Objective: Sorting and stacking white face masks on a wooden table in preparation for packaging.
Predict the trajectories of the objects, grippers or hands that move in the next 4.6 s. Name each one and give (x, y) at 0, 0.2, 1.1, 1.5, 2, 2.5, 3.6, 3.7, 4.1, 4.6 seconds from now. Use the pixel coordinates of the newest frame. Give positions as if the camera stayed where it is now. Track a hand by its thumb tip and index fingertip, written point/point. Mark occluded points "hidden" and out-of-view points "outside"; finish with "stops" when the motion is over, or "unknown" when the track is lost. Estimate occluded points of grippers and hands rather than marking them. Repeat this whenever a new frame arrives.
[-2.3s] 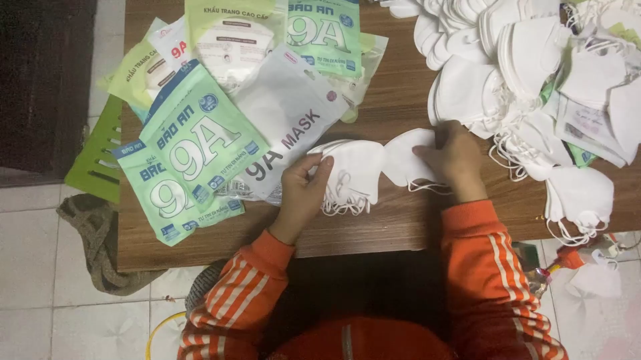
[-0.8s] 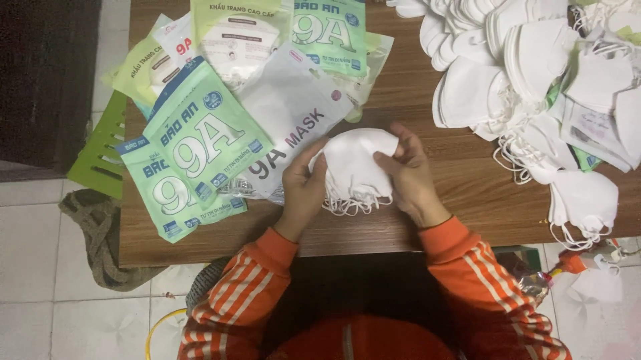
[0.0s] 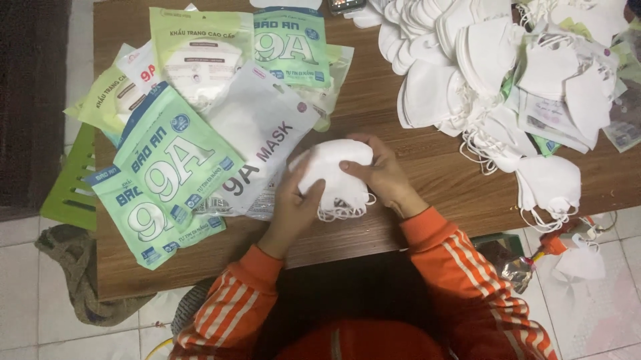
small bunch of white face masks: (431, 96) (431, 96) (411, 124) (409, 120) (401, 121) stops
white folded face mask: hidden hidden hidden hidden (414, 119) (419, 119) (344, 182) (344, 181) (344, 181) hidden
white folded face mask: hidden hidden hidden hidden hidden hidden (409, 118) (410, 118) (413, 116) (356, 164)
left hand: (324, 182)/(312, 151) (319, 180)/(325, 170) (323, 175)/(326, 171) (320, 178)/(324, 169) (326, 181)/(328, 172) (327, 179)/(331, 173) (319, 177)/(321, 180) (320, 174)/(322, 177) (314, 178)/(317, 178) (311, 174)/(318, 177)
right hand: (338, 165)/(347, 138) (388, 128)/(391, 112) (412, 120)/(428, 98) (414, 124)/(433, 98) (420, 130)/(441, 104) (447, 101)/(448, 100) (425, 120)/(433, 103) (423, 129)/(439, 104) (425, 120)/(432, 110) (364, 152)/(369, 144)

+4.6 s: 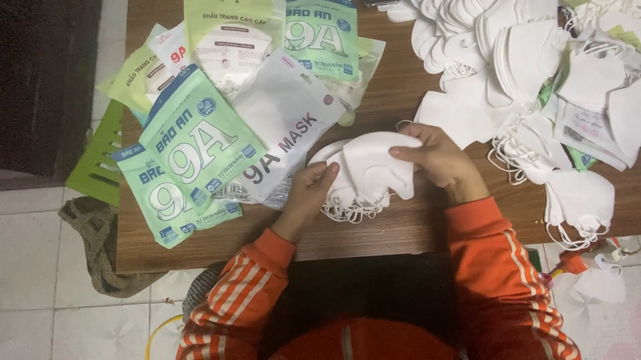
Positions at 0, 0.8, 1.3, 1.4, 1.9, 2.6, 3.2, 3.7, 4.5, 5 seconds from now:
stack of white face masks: (346, 181) (352, 177) (355, 183) (356, 183) (354, 183) (351, 179) (354, 180) (358, 185) stops
white folded face mask: (379, 163) (367, 173) (372, 181) (373, 181) (370, 181) hidden hidden hidden hidden hidden
white folded face mask: (448, 117) (448, 117) (441, 120) (440, 120) (431, 122) (363, 165) (363, 172) (371, 180) stops
white folded face mask: hidden hidden hidden hidden hidden (445, 122) (445, 122) (438, 123) (435, 120) (444, 109)
left hand: (331, 169)/(337, 172) (328, 168)/(335, 174) (336, 172)/(340, 177) (337, 173)/(341, 178) (334, 173)/(341, 176) (328, 163)/(338, 168) (331, 169)/(337, 174) (339, 174)/(343, 181) (346, 173)/(343, 182) (349, 179)/(352, 169)
right hand: (388, 151)/(394, 144) (394, 141)/(399, 130) (446, 129)/(469, 109) (448, 132)/(466, 110) (438, 121)/(451, 101) (374, 160)/(376, 137) (377, 156)/(381, 131) (447, 130)/(470, 111) (450, 122)/(468, 103) (463, 110)/(468, 100)

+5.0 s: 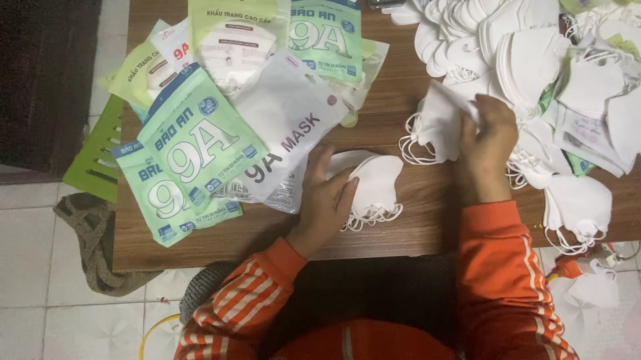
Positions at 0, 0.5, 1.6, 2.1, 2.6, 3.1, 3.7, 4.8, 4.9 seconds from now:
white folded face mask: (448, 112) (386, 168) (372, 178) (370, 178) (366, 179) (366, 179) hidden hidden hidden
white folded face mask: hidden (442, 122) (442, 122) (436, 131) (428, 129) (417, 182) (373, 182) stops
white folded face mask: hidden hidden hidden hidden hidden (441, 127) (441, 127) (427, 137) (427, 137)
left hand: (353, 180)/(355, 170) (337, 163)/(343, 161) (338, 173)/(343, 170) (342, 173)/(333, 148) (343, 172)/(350, 163) (330, 158)/(348, 167) (341, 167)/(349, 173) stops
right hand: (466, 113)/(471, 103) (391, 162)/(394, 154) (439, 135)/(469, 105) (447, 136)/(460, 121) (447, 116)/(455, 111) (408, 155)/(409, 150) (376, 158)/(378, 151) (446, 126)/(444, 116) (445, 128)/(445, 120)

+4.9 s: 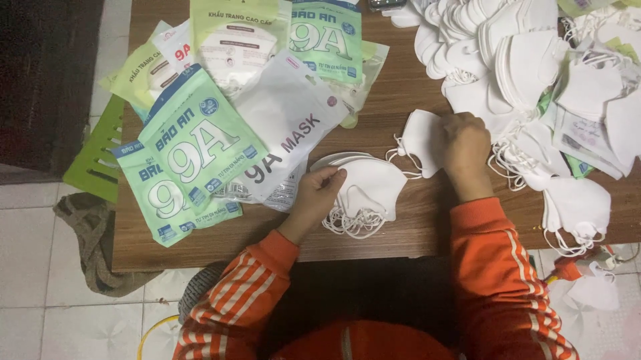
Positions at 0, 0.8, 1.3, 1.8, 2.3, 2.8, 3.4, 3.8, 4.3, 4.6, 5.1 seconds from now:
stack of white face masks: (359, 191) (359, 191) (355, 193) (359, 194) (362, 194) (362, 194) (357, 193) (360, 193) (366, 194) (364, 191) (356, 204)
white folded face mask: (426, 138) (427, 135) (391, 187) (376, 192) (378, 192) (378, 193) hidden hidden hidden hidden hidden
white folded face mask: hidden hidden (432, 131) (432, 131) (420, 137) (424, 133) (378, 187) (376, 190) (377, 189) (372, 183) hidden
white folded face mask: hidden hidden hidden hidden hidden hidden (426, 125) (426, 125) (416, 137) (426, 119) (379, 182)
left hand: (341, 169)/(348, 174) (343, 170)/(348, 175) (341, 168)/(347, 172) (347, 170)/(354, 172) (347, 170)/(353, 175) (347, 170)/(351, 174) (338, 171)/(344, 174) (347, 171)/(349, 175) (351, 171)/(357, 167) (339, 167)/(344, 164) (343, 163)/(348, 157)
right hand: (444, 130)/(444, 122) (441, 124)/(446, 117) (385, 165)/(387, 159) (365, 173)/(367, 167) (431, 140)/(444, 124) (439, 131)/(447, 119) (381, 184)/(386, 167) (395, 145)/(399, 139) (427, 139)/(438, 127) (441, 120)/(448, 110) (390, 173)/(391, 152)

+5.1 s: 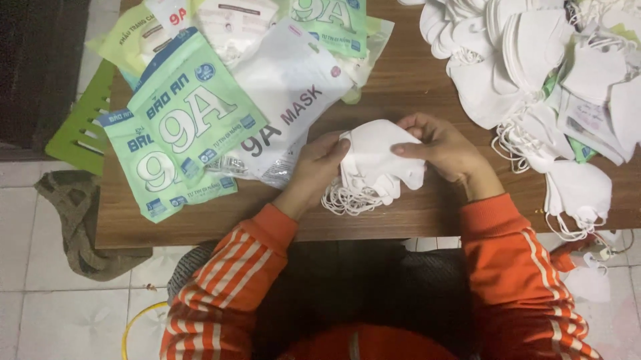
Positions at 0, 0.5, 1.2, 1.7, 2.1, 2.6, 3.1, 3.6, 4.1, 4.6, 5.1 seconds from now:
stack of white face masks: (359, 178) (358, 183) (437, 149) (435, 167) stops
white folded face mask: (384, 154) (341, 128) (352, 157) (380, 174) (373, 171) hidden hidden hidden hidden hidden hidden
white folded face mask: hidden hidden hidden (456, 136) (461, 138) (387, 159) (367, 163) (365, 168) (364, 167) hidden hidden
white folded face mask: hidden hidden hidden hidden hidden hidden (452, 138) (447, 139) (446, 131) (388, 170) (371, 167)
left hand: (346, 137)/(351, 133) (318, 115)/(311, 105) (318, 128)/(338, 116) (360, 151)/(375, 139) (354, 147)/(367, 138) (360, 137)/(367, 146) (351, 141)/(353, 146) (357, 141)/(355, 141) (349, 146)/(354, 140) (353, 140)/(361, 142) (349, 140)/(356, 148)
right hand: (394, 149)/(395, 129) (392, 122)/(394, 113) (429, 156)/(432, 137) (462, 143)/(482, 120) (489, 123)/(490, 121) (408, 135)/(408, 128) (468, 135)/(479, 113) (464, 139)/(472, 128) (480, 111)/(489, 113) (397, 144)/(401, 140) (455, 127)/(459, 118)

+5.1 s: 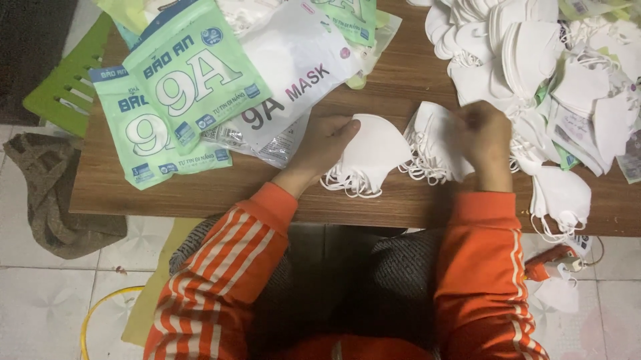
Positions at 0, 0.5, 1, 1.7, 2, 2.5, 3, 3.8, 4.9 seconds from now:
white folded face mask: (445, 135) (442, 135) (439, 121) (378, 156) (369, 152) (367, 151) hidden hidden hidden
white folded face mask: hidden hidden hidden (450, 129) (439, 134) (448, 129) (384, 154) (373, 151) (363, 153)
white folded face mask: hidden hidden hidden hidden hidden hidden (450, 128) (433, 133) (417, 135)
left hand: (353, 121)/(358, 132) (352, 122)/(355, 128) (352, 122)/(345, 143) (357, 127)/(356, 131) (356, 126)/(355, 130) (352, 126)/(352, 131) (357, 122)/(360, 128) (358, 129)/(353, 129) (353, 124)/(358, 132)
right hand: (454, 121)/(458, 113) (454, 138)/(463, 127) (469, 108)/(474, 106) (390, 134)/(386, 129) (447, 136)/(457, 120) (465, 111)/(471, 109) (386, 132)/(391, 126) (438, 135)/(450, 120) (435, 110)/(440, 104)

